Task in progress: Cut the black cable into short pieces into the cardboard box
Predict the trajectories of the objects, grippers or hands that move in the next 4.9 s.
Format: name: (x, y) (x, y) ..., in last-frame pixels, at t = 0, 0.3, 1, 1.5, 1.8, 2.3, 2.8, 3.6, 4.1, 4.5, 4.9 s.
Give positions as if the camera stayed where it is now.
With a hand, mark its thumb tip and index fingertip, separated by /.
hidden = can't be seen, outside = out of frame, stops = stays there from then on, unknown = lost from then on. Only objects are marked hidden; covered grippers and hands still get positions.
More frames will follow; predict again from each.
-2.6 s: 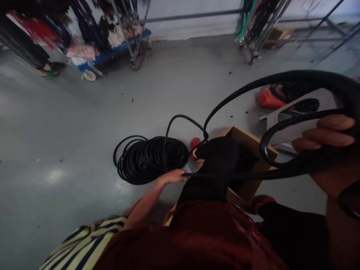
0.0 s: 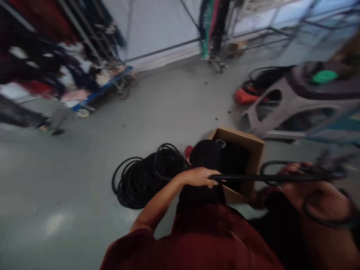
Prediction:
large black scissors: (321, 176) (354, 200) (307, 191) (272, 178) (267, 180) (251, 190) (249, 193) (250, 188) (248, 190) (243, 185) (243, 185)
coiled black cable: (147, 178) (163, 170) (165, 171) (169, 176) (168, 176) (171, 176) (178, 177) (163, 179) (165, 176) (165, 179) (169, 177)
left hand: (219, 187)/(225, 184) (195, 188)/(198, 188) (180, 190)/(187, 180) (248, 199)/(248, 189) (239, 187)/(244, 183) (231, 168)/(228, 163) (240, 173)/(235, 168) (249, 176)/(246, 178) (247, 177)/(242, 179) (242, 177)/(240, 178) (242, 176)/(241, 177)
right hand: (302, 171)/(299, 167) (345, 198)/(345, 185) (282, 188)/(293, 184) (254, 181)/(261, 174) (252, 181)/(257, 174) (243, 198)/(244, 187) (241, 200)/(241, 189) (244, 191)/(243, 186) (240, 193)/(237, 187) stops

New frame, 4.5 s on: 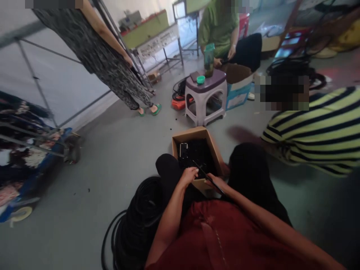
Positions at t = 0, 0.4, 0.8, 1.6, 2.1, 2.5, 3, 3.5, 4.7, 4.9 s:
large black scissors: (205, 175) (206, 174) (206, 174) (207, 174) (212, 169) (213, 164) (207, 173) stops
coiled black cable: (139, 224) (142, 219) (142, 218) (142, 219) (144, 218) (145, 217) (144, 216) (143, 217) (136, 223) (136, 222)
left hand: (198, 169)/(200, 171) (199, 169)/(200, 169) (200, 169)/(201, 171) (199, 169)/(199, 173) (204, 174)/(198, 166) (204, 179)/(204, 172) (192, 167)/(192, 163) (196, 172)/(197, 167) (197, 172)/(200, 170) (198, 171)/(201, 170)
right hand: (205, 181)/(205, 179) (207, 181)/(206, 179) (208, 181)/(207, 179) (209, 181)/(208, 180) (206, 170)/(208, 170) (206, 168)/(209, 163) (204, 179)/(204, 175) (204, 180)/(204, 174) (206, 178)/(207, 180) (206, 177)/(208, 180)

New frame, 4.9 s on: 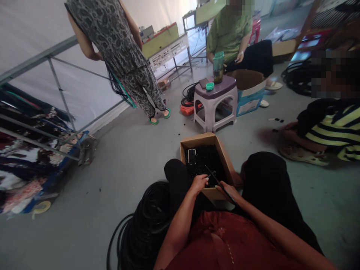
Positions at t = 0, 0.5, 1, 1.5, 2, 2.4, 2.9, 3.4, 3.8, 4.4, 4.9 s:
large black scissors: (218, 182) (218, 184) (218, 178) (218, 182) (216, 183) (217, 185) (217, 184) (216, 185) (217, 185) (223, 181) (225, 177)
coiled black cable: (144, 227) (145, 223) (148, 228) (150, 225) (151, 223) stops
left hand: (207, 179)/(210, 178) (207, 181)/(210, 183) (204, 175)/(203, 172) (204, 173)/(203, 170) (206, 176)/(207, 174) (210, 178)/(212, 179) (209, 179)/(211, 178) (208, 179)/(210, 179) (207, 179)/(209, 180) (217, 190)/(212, 179) (219, 193)/(219, 186)
right hand: (216, 186)/(218, 189) (216, 188)/(219, 190) (216, 185)/(219, 187) (215, 186)/(216, 188) (215, 189)/(216, 189) (214, 191)/(216, 187) (214, 188)/(217, 189) (215, 190)/(218, 190) (216, 190)/(219, 191) (217, 186)/(219, 184) (219, 182)/(221, 180)

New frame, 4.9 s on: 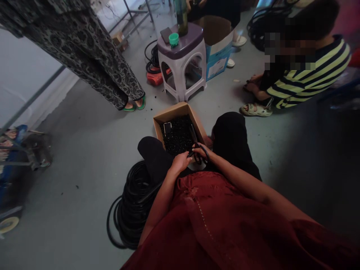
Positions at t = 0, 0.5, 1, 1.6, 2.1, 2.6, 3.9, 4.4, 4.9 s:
large black scissors: (196, 144) (199, 143) (191, 151) (190, 152) (191, 152) (191, 152) (190, 152) (190, 152) (196, 146)
left hand: (192, 159)/(192, 154) (183, 150)/(184, 147) (179, 147)/(179, 145) (182, 149)/(182, 147) (181, 149)/(181, 147) (182, 150)/(183, 148) (182, 151)/(183, 153) (182, 152)/(182, 154) (189, 157)/(191, 156)
right hand: (192, 150)/(194, 147) (193, 146)/(194, 146) (189, 158)/(189, 154) (188, 158)/(188, 156) (189, 157)/(189, 156) (188, 159)/(189, 156) (192, 158)/(192, 156) (192, 157)/(193, 157) (190, 151)/(193, 150)

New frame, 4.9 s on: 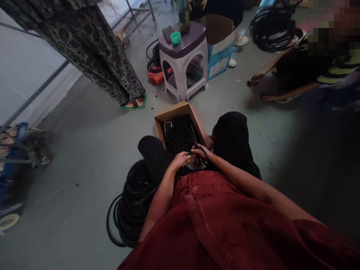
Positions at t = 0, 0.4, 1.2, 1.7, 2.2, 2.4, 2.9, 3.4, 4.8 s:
large black scissors: (196, 146) (196, 146) (200, 143) (192, 149) (191, 151) (192, 151) (192, 151) (191, 150) (201, 145)
left hand: (190, 156)/(191, 155) (191, 158)/(192, 157) (188, 154)/(189, 152) (180, 148)/(180, 145) (182, 150)/(183, 147) (184, 151)/(186, 149) (183, 150)/(185, 151) (184, 150)/(185, 151) (190, 160)/(190, 155)
right hand: (191, 150)/(193, 149) (192, 152)/(193, 148) (193, 145)/(196, 145) (190, 154)/(192, 154) (189, 157)/(190, 156) (190, 157)/(191, 156) (192, 157)/(192, 155) (192, 157)/(193, 156) (194, 148)/(197, 145)

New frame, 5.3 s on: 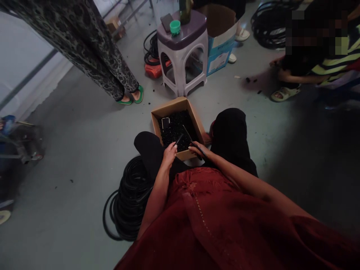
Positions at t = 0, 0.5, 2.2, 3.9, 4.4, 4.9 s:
large black scissors: (194, 144) (190, 147) stops

